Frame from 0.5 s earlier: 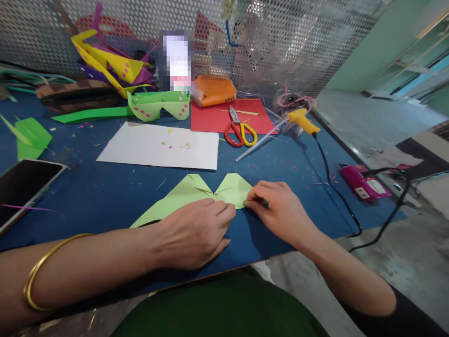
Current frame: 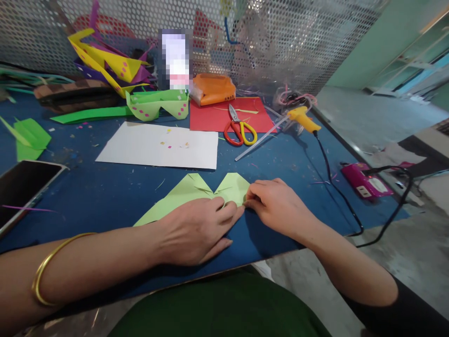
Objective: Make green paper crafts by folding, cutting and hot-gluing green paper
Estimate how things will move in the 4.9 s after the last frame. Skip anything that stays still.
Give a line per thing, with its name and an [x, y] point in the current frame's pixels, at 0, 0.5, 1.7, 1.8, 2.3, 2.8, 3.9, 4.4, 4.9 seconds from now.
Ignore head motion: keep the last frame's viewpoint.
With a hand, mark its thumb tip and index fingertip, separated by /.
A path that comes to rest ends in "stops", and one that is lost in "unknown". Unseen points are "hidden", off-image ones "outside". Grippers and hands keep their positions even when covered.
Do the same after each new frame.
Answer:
light green folded paper: [206, 191] [205, 190] [202, 177] stops
left hand: [232, 241]/[238, 218] [233, 234]/[240, 216] [228, 209]/[234, 197] [228, 211]/[237, 198] [227, 208]/[236, 197] [227, 209]/[238, 195] stops
right hand: [249, 200]/[251, 206] [257, 201]/[260, 206] [248, 190]/[250, 196] [248, 191]/[250, 197] [247, 191]/[250, 196] [255, 190]/[258, 195] [261, 190]/[264, 195] [268, 190]/[272, 194] [248, 220]/[245, 193]

